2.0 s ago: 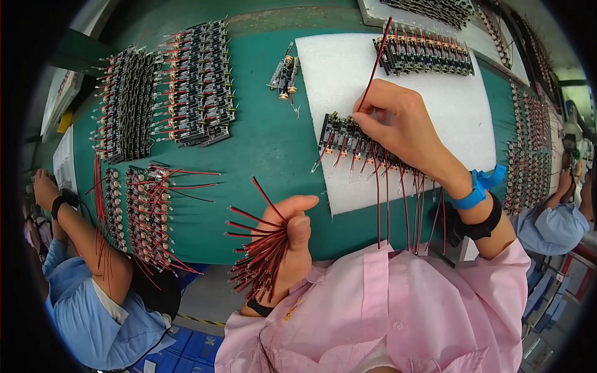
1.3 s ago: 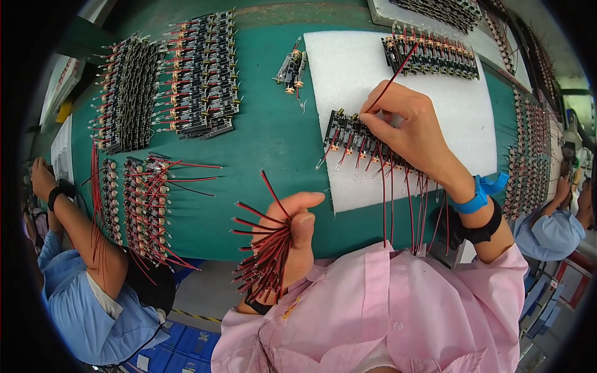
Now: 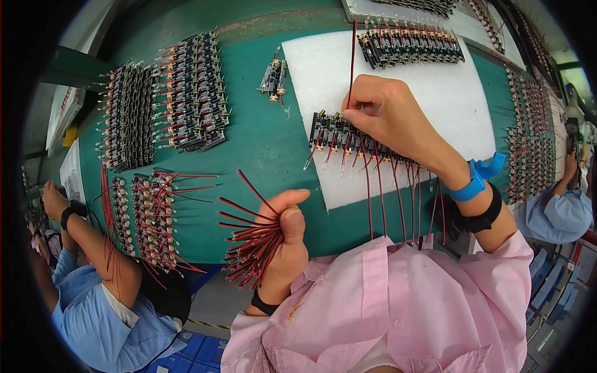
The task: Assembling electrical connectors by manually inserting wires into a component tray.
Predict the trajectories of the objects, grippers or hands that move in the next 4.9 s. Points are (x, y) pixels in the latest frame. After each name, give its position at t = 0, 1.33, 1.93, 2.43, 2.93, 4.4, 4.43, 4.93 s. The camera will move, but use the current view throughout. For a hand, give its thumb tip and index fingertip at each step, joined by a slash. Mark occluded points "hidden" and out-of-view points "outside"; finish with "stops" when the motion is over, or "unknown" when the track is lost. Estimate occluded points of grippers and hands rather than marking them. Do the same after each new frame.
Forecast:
bundle of red and black wires: hidden (260, 240) (256, 233) (252, 227) (275, 258) (283, 259) stops
single red and black wire: (353, 65) (380, 78) (390, 62) (362, 89) (369, 106) (343, 93) (343, 93) (336, 92)
right hand: (350, 111)/(354, 108) (353, 111)/(354, 110) (358, 102)/(357, 100) (349, 115)/(349, 113) stops

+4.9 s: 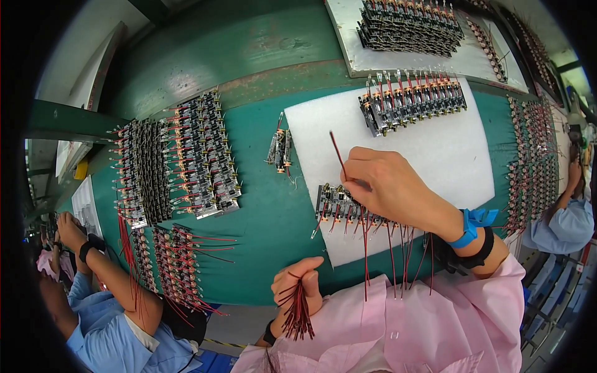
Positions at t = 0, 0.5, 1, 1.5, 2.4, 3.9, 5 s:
bundle of red and black wires: (298, 308) (301, 309) (305, 309) (309, 318) (257, 238) (259, 230) (262, 279)
single red and black wire: (339, 157) (341, 167) (349, 162) (357, 156) (338, 266) stops
single red and black wire: hidden hidden hidden hidden hidden (310, 152) (332, 119)
left hand: (314, 269)/(314, 262) (315, 269)/(315, 262) (317, 268)/(317, 262) (318, 281)/(313, 262) (262, 225)/(287, 210) (306, 234)/(310, 227) (286, 260)/(286, 275)
right hand: (351, 183)/(355, 180) (349, 184)/(353, 180) (355, 186)/(357, 183) (357, 184)/(357, 179) (337, 207)/(332, 202) (314, 225)/(320, 226) (335, 171)/(342, 170)

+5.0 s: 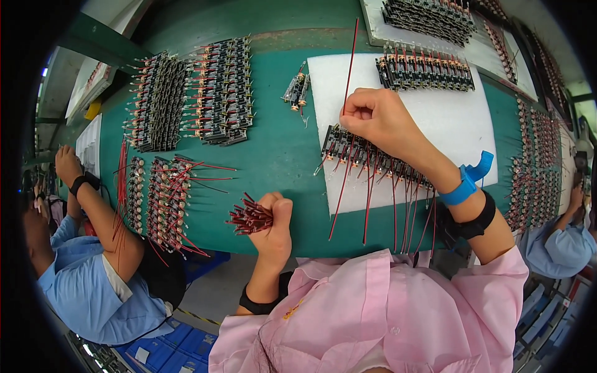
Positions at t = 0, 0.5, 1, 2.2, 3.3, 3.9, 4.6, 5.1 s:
bundle of red and black wires: (254, 217) (260, 223) (262, 223) (267, 224) (258, 226) (244, 217) (276, 146) (263, 140)
single red and black wire: (351, 67) (351, 70) (349, 70) (357, 72) hidden (323, 182) (308, 171) (306, 188)
left hand: (283, 197)/(280, 220) (285, 200)/(280, 221) (287, 199)/(280, 220) (286, 200)/(281, 220) (284, 199)/(279, 220) (272, 196)/(276, 216) (302, 159)/(307, 153) (292, 158)/(300, 150)
right hand: (347, 120)/(353, 121) (348, 121)/(356, 121) (346, 120)/(355, 120) (349, 122)/(353, 121) (354, 133)/(352, 129) (452, 147)/(450, 145) (440, 190)/(432, 184) (431, 185)/(429, 187)

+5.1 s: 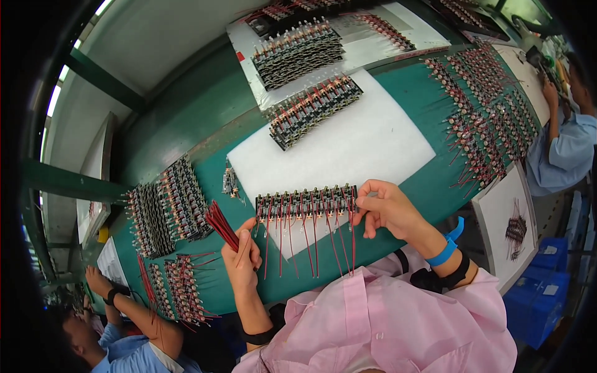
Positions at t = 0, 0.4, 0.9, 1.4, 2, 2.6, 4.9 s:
bundle of red and black wires: (223, 227) (220, 232) (223, 236) (226, 231) (228, 243) (229, 247) (288, 259)
single red and black wire: (281, 245) (279, 249) (300, 253) hidden hidden hidden hidden
single red and black wire: (267, 247) (265, 251) (278, 228) hidden hidden hidden hidden
circuit board strip with wires: (307, 204) (307, 207) (356, 198) (469, 34) (416, 20) (408, 27) (419, 31)
left hand: (246, 231)/(253, 222) (243, 233)/(252, 224) (248, 234)/(260, 223) (249, 226)/(260, 218) (248, 233)/(256, 225) (250, 234)/(259, 228) (315, 241)/(322, 237)
right hand: (360, 200)/(362, 203) (361, 206)/(361, 212) (428, 205)/(427, 214) (509, 66)/(505, 68) (442, 37)/(438, 36) (434, 42)/(430, 44) unknown

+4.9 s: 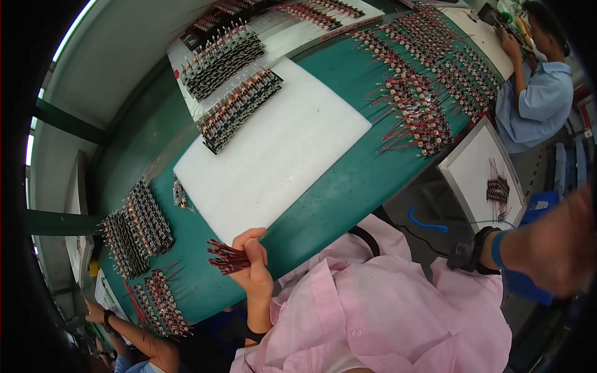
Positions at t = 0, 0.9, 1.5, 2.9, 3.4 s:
bundle of red and black wires: (229, 257) (261, 252) (261, 250) hidden (259, 249)
circuit board strip with wires: (431, 112) (438, 110) (443, 106) stops
circuit board strip with wires: (411, 117) (411, 117) (411, 117) (413, 118) (424, 118)
left hand: (252, 236)/(261, 232) (279, 233)/(287, 230) (280, 232)/(287, 229) unknown
right hand: (587, 230)/(586, 182) (460, 141)/(456, 145) (472, 129)/(469, 133) (442, 154)/(440, 157) (456, 147)/(453, 148)

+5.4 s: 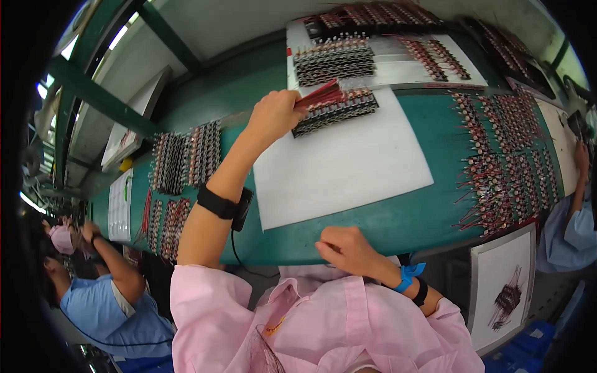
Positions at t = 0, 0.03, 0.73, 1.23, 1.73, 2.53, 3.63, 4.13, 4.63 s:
bundle of red and black wires: (315, 96) (321, 99) (351, 98) (358, 85) (278, 158) (281, 165) (293, 130) (292, 135) (273, 150)
circuit board strip: (335, 107) (337, 108) (339, 112) (339, 114) (288, 181) (288, 195) (311, 183) (314, 184) (306, 186)
left hand: (305, 115)/(298, 107) (310, 114)/(304, 106) (332, 104)/(327, 102) (336, 99)/(331, 97) (272, 177)/(266, 171) (272, 187)/(265, 190) (283, 147)/(277, 146) (281, 151)/(275, 154) (266, 166)/(260, 167)
right hand: (321, 244)/(334, 247) (322, 245)/(335, 247) (324, 251)/(332, 251) (329, 245)/(339, 247) (337, 250)/(345, 251) (352, 249)/(360, 251) (328, 234)/(339, 231) (334, 230)/(345, 226) (340, 221)/(348, 214)

